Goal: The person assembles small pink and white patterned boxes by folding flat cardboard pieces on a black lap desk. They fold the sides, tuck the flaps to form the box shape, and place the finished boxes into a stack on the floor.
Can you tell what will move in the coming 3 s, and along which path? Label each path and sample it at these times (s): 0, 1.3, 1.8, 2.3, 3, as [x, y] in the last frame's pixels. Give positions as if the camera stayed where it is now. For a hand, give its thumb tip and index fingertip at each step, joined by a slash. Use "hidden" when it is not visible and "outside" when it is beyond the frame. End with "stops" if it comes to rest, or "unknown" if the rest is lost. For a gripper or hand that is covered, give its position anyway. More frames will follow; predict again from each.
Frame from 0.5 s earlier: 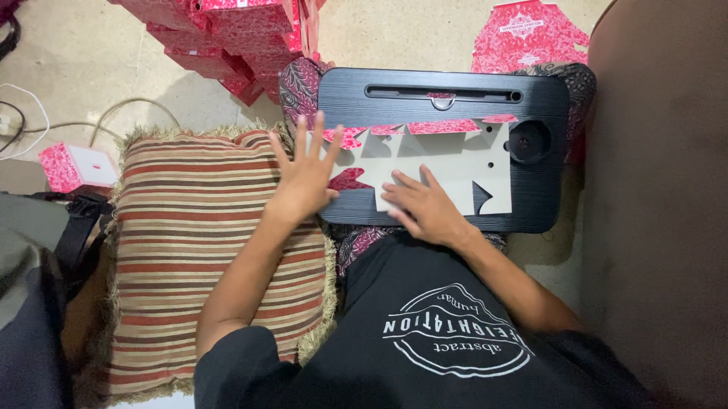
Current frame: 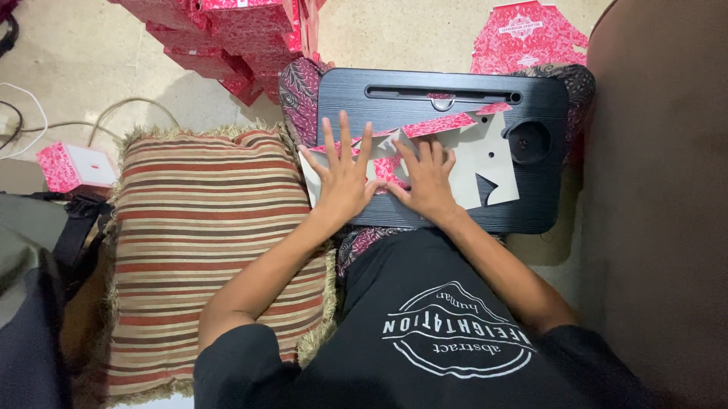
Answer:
left hand: [383, 185]/[370, 124] [369, 189]/[373, 120] [366, 187]/[374, 121] [407, 226]/[419, 184] [409, 227]/[416, 185]
right hand: [389, 187]/[395, 143] [429, 228]/[418, 192] [433, 189]/[431, 185] [425, 169]/[429, 146] [474, 185]/[471, 155]

